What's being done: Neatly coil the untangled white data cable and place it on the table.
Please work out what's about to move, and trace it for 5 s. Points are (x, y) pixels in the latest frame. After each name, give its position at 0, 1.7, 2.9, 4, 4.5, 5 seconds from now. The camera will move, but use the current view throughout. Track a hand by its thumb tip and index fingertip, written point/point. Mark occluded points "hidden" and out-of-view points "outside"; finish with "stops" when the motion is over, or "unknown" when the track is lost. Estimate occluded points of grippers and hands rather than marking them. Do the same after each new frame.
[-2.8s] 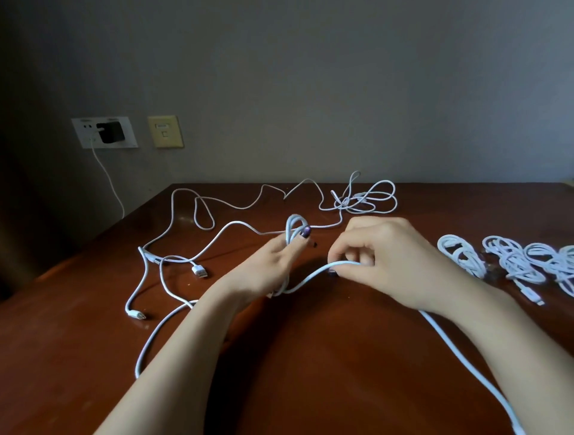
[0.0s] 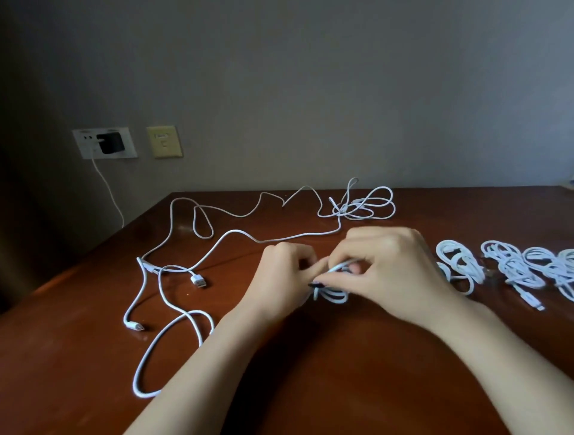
thick white data cable: (332, 285) (314, 258) (317, 280) (342, 273) (297, 235) (296, 239)
left hand: (328, 264)/(313, 283) (322, 228)/(317, 250) (331, 260)/(327, 274) (334, 272)/(343, 280) (308, 234)/(313, 238) (307, 240)/(305, 240)
right hand: (309, 278)/(328, 276) (322, 259)/(331, 269) (326, 260)/(328, 269) (344, 248)/(345, 262) (327, 262)/(320, 279) (312, 278)/(296, 265)

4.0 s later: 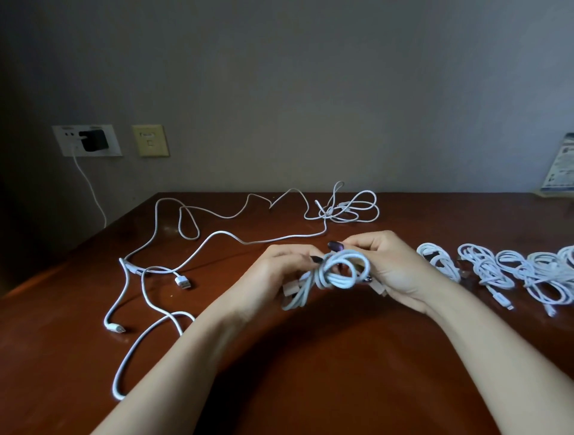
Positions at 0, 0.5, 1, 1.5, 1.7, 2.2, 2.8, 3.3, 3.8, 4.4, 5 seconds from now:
thick white data cable: (325, 274) (282, 236) (280, 240) (312, 268) (310, 277) (313, 268) (299, 253) (306, 283) (302, 263) (299, 260) (298, 258)
left hand: (316, 273)/(325, 280) (292, 235)/(297, 239) (292, 241)/(289, 241) (320, 266)/(329, 276) (317, 267)/(331, 274) (313, 252)/(332, 260) (294, 241)/(318, 259) (303, 264)/(324, 295) (299, 246)/(313, 267) (290, 247)/(304, 245) (288, 241)/(307, 245)
right hand: (327, 249)/(327, 262) (311, 263)/(304, 279) (296, 279)/(280, 265) (309, 243)/(320, 267) (311, 238)/(315, 259) (312, 244)/(313, 237) (321, 239)/(312, 222) (319, 258)/(310, 258) (318, 248)/(315, 236) (321, 244)/(316, 231) (322, 240)/(315, 228)

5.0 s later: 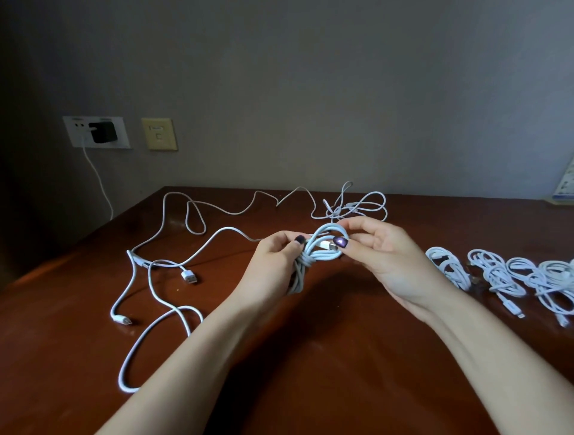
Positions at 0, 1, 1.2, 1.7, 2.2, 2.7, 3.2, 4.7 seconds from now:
thick white data cable: (307, 257) (301, 253) (304, 256) (306, 267) (329, 254) (330, 255) (330, 255) hidden
left hand: (297, 240)/(315, 245) (296, 238)/(316, 255) (302, 241)/(325, 256) (306, 252)/(327, 264) (330, 265)/(333, 230) (330, 266)/(327, 225) (331, 263)/(321, 221) (307, 266)/(317, 256)
right hand: (332, 241)/(324, 228) (330, 236)/(326, 210) (331, 236)/(330, 214) (330, 244)/(322, 221) (343, 236)/(336, 218) (347, 236)/(332, 219) (321, 251)/(319, 218) (344, 250)/(357, 233)

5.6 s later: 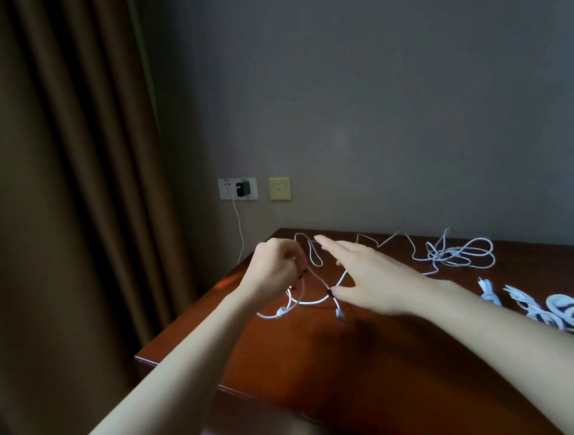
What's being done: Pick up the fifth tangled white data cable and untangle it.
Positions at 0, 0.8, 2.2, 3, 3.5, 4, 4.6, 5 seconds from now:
short white USB cable: (300, 291) (305, 137) (331, 171) (408, 262) (375, 257) (381, 208) (382, 202) (387, 211)
long white USB cable: (342, 279) (281, 206) (412, 286) (418, 319) (399, 288) (382, 260) (417, 233) (417, 233)
left hand: (282, 264)/(305, 269) (267, 130)/(285, 114) (301, 170)/(315, 181) (372, 339)/(358, 331) unknown
right hand: (325, 286)/(309, 229) (299, 212)/(293, 224) (330, 236)/(353, 178) (418, 258)/(422, 273) (388, 252)/(387, 264) (407, 215)/(397, 224) (409, 213)/(400, 220) (403, 233)/(402, 235)

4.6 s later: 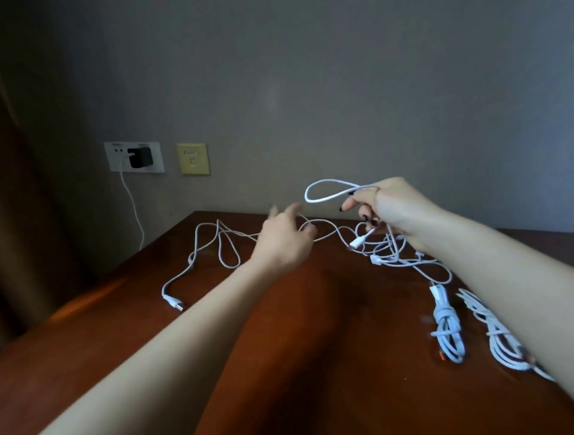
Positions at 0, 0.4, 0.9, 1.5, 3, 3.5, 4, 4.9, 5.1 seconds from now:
short white USB cable: (318, 183) (321, 199) (352, 249) (362, 263) (293, 342) (346, 328) (398, 315) (348, 247) (370, 262)
left hand: (308, 225)/(303, 202) (404, 330)/(420, 306) (341, 252)/(360, 271) (316, 238)/(344, 233) (278, 231)/(281, 230) unknown
right hand: (354, 200)/(342, 211) (345, 233)/(343, 237) (367, 242)/(356, 272) (362, 303)/(359, 306) (304, 374)/(289, 354) unknown

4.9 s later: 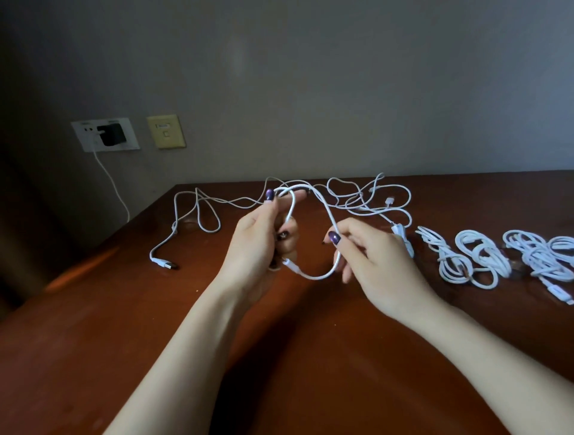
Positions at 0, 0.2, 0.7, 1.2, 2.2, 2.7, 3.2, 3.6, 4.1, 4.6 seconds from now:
short white USB cable: (305, 193) (323, 203) (287, 218) (269, 240) (325, 293) (340, 253) (332, 252) (354, 217) (354, 229) (348, 248)
left hand: (278, 198)/(310, 195) (306, 204)/(336, 226) (281, 202)/(293, 225) (263, 210)/(272, 217) (343, 281)/(353, 303) (341, 273)/(336, 271) (312, 217)/(326, 227) (374, 232)/(381, 259) (350, 259)/(368, 268) (343, 262)/(337, 276)
right hand: (332, 234)/(326, 246) (329, 245)/(345, 270) (316, 274)/(322, 289) (290, 285)/(295, 285) (311, 253)/(328, 265) (356, 212)/(374, 228) (340, 218)/(356, 236) (380, 185)/(390, 210) (376, 202)/(388, 221) (343, 233)/(362, 243)

